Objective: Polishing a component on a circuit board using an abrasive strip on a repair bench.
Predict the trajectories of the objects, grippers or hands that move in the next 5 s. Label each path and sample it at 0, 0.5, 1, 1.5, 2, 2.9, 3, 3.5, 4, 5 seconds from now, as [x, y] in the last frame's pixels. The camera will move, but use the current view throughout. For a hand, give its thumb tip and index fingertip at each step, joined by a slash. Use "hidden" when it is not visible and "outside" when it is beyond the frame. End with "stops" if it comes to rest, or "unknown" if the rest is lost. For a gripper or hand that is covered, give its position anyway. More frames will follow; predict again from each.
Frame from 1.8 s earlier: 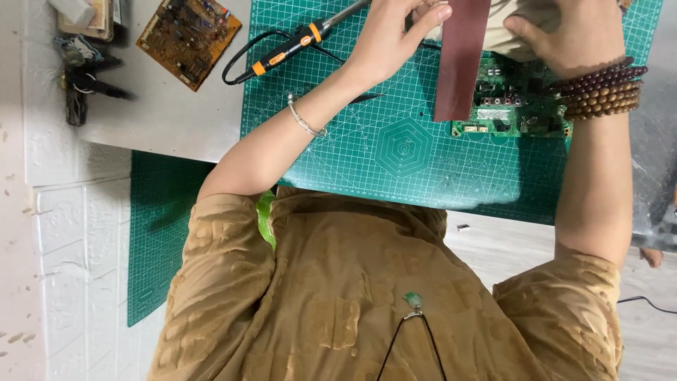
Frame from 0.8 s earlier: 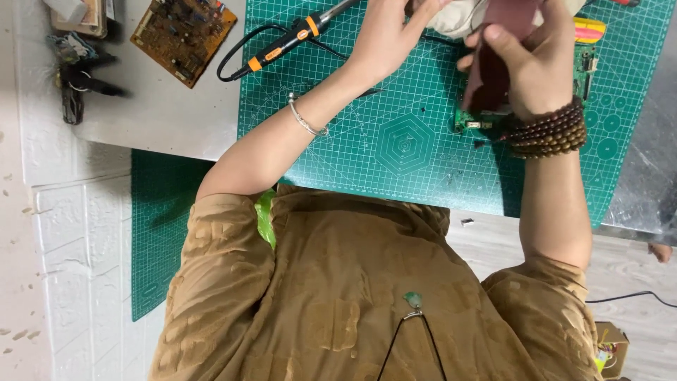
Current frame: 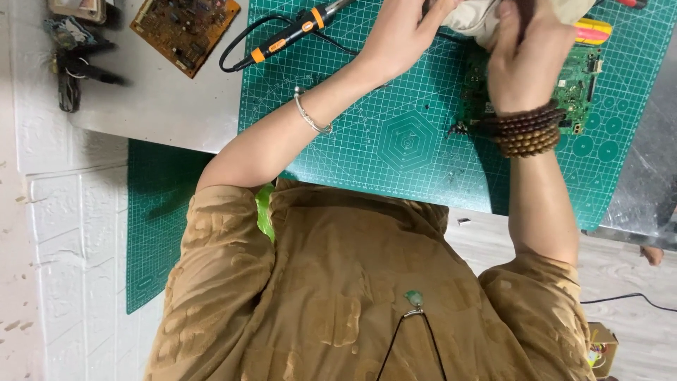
maroon abrasive strip: [520, 13] [504, 1] [504, 4] outside outside outside outside outside outside outside
thin pointed metal tip: hidden outside [471, 0] outside outside outside outside outside outside outside
beige cloth: [481, 15] [554, 2] [558, 10] [562, 4] outside outside outside outside outside outside
left hand: [455, 0]/[450, 11] [465, 2]/outside [458, 6]/outside [460, 5]/outside unknown
right hand: outside [501, 2]/[496, 5] outside/[496, 2] outside outside outside outside/[489, 8] [493, 14]/outside [466, 23]/outside [468, 20]/outside

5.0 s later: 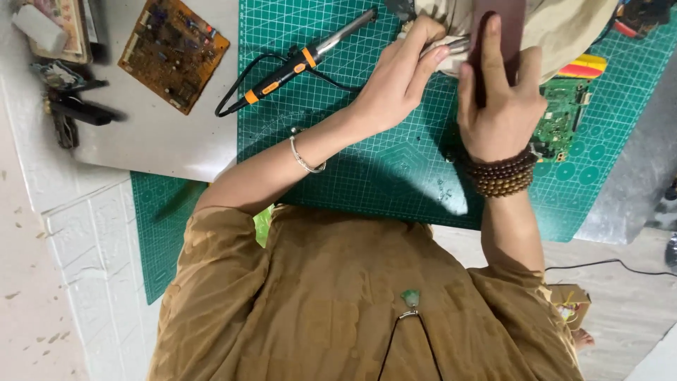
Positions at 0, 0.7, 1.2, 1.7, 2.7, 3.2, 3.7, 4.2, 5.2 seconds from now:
maroon abrasive strip: [499, 23] [501, 20] [507, 13] [503, 23] [511, 50] [507, 33] [503, 43] [506, 49] [506, 42]
beige cloth: [542, 23] [547, 6] [549, 3] [545, 18] [564, 18] [559, 5] [558, 12] stops
right hand: [456, 68]/[484, 27] [456, 68]/[482, 32] [461, 61]/[488, 27] [462, 63]/[490, 29] [494, 63]/[499, 63] [489, 57]/[485, 64] [486, 58]/[485, 72] [482, 57]/[483, 81] [483, 55]/[482, 75]

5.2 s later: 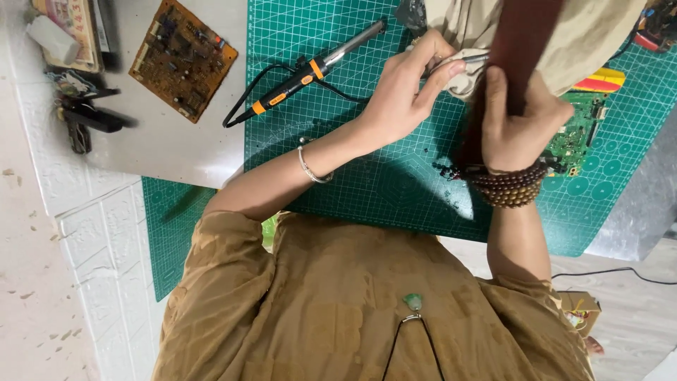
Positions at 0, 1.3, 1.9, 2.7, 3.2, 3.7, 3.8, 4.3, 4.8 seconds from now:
maroon abrasive strip: [514, 55] [504, 55] [500, 41] [511, 49] [518, 60] [515, 61] [509, 61] [521, 60] [520, 55]
thin pointed metal tip: [474, 58] [462, 66] [460, 66] [471, 61] [475, 62] [476, 66] stops
beige cloth: [569, 32] [560, 30] [561, 16] [567, 21] [573, 38] [568, 43] [562, 48] [572, 48] [581, 27]
right hand: [490, 68]/[490, 87] [484, 67]/[485, 87] [480, 68]/[484, 86] [489, 62]/[487, 81] [490, 62]/[487, 81] [488, 62]/[491, 90] [488, 63]/[492, 92] [491, 61]/[491, 90] [503, 66]/[505, 78]

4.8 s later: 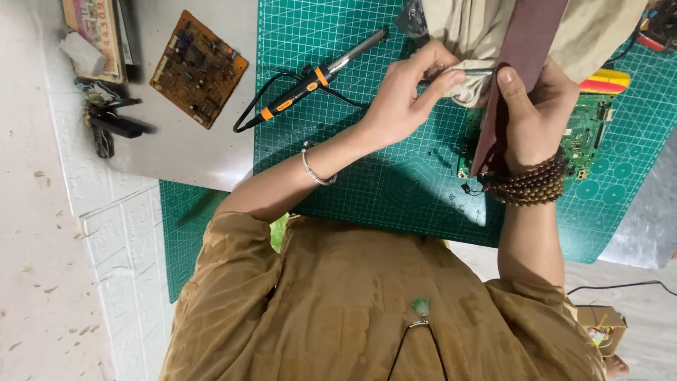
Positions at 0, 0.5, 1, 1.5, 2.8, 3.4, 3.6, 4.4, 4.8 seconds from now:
maroon abrasive strip: [520, 58] [529, 59] [524, 57] [515, 54] [490, 40] [487, 40] [490, 38] [509, 55] [491, 54]
thin pointed metal tip: [477, 71] [475, 74] [475, 70] [474, 71] [465, 66] [465, 70] [465, 65] [471, 58] [458, 62]
beige cloth: [577, 30] [495, 28] [494, 25] [488, 27] [541, 31] [541, 36] [540, 37] [552, 32] [542, 28]
left hand: [462, 78]/[460, 78] [459, 75]/[468, 76] [456, 74]/[455, 82] [456, 75]/[455, 77] [454, 67]/[454, 77] [451, 68]/[457, 74] [450, 66]/[455, 74] [449, 63]/[448, 71] [449, 64]/[450, 72]
right hand: [503, 69]/[507, 81] [504, 73]/[498, 83] [499, 70]/[504, 76] [497, 68]/[522, 50] [479, 74]/[497, 31] [472, 78]/[490, 34] [478, 74]/[497, 33] [487, 89]/[532, 30] [477, 79]/[509, 37]

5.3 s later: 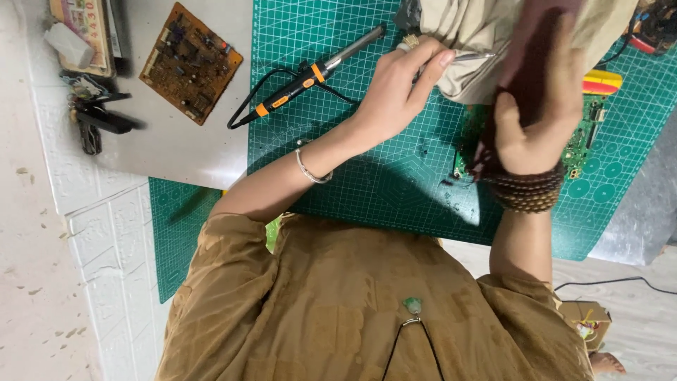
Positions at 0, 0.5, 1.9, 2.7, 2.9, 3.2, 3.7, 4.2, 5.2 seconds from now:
maroon abrasive strip: [526, 64] [532, 73] [500, 55] [481, 55] [479, 58] [479, 57] [485, 49] [494, 51] [488, 66]
beige cloth: [497, 30] [498, 39] [549, 37] [536, 45] [536, 45] [534, 45] [546, 32] [555, 35] [550, 59]
left hand: [448, 61]/[449, 70] [449, 62]/[451, 71] [452, 65]/[452, 70] [451, 64]/[451, 77] [452, 64]/[456, 73] [454, 66]/[458, 72] [461, 72]/[460, 81] [462, 79]/[430, 103] [355, 63]/[351, 71]
right hand: [502, 87]/[553, 21] [566, 72]/[643, 21] [498, 71]/[516, 65] [470, 74]/[484, 85] [473, 74]/[485, 79] [470, 72]/[483, 86] [471, 78]/[479, 80] [472, 81]/[471, 80] [473, 70]/[473, 69]

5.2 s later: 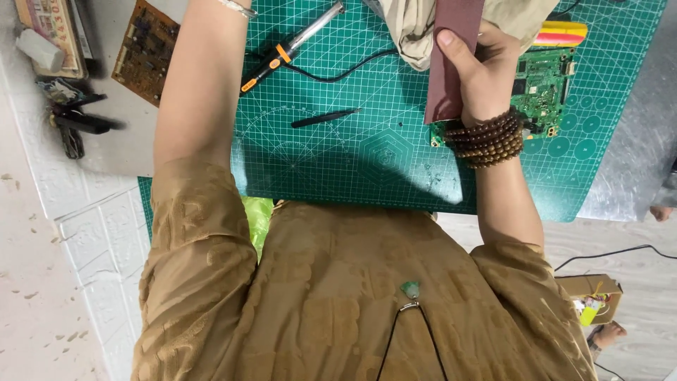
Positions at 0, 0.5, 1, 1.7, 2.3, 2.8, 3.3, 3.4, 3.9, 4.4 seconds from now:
maroon abrasive strip: [455, 30] [454, 23] [466, 25] [465, 37] [455, 4] [463, 15] [591, 59] [596, 77] [510, 68] [506, 66]
thin pointed metal tip: hidden hidden hidden hidden [427, 35] [433, 41] [431, 38] [430, 36] [413, 48] [408, 45]
beige cloth: [502, 13] [502, 13] [502, 13] [504, 5] outside outside outside outside outside outside
left hand: [327, 45]/[325, 53] outside outside [423, 46]/[414, 46] [411, 45]/[412, 35] [412, 46]/[408, 46] [407, 44]/[403, 45] [406, 44]/[403, 44] [409, 48]/[406, 48] [410, 48]/[411, 50]
right hand: [440, 35]/[440, 35] [439, 34]/[439, 35] [451, 39]/[448, 37] [455, 47]/[462, 30] [433, 58]/outside [470, 72]/[480, 14] [641, 38]/[615, 33] [662, 43]/[621, 49] [462, 73]/[444, 42] [437, 75]/[443, 29]

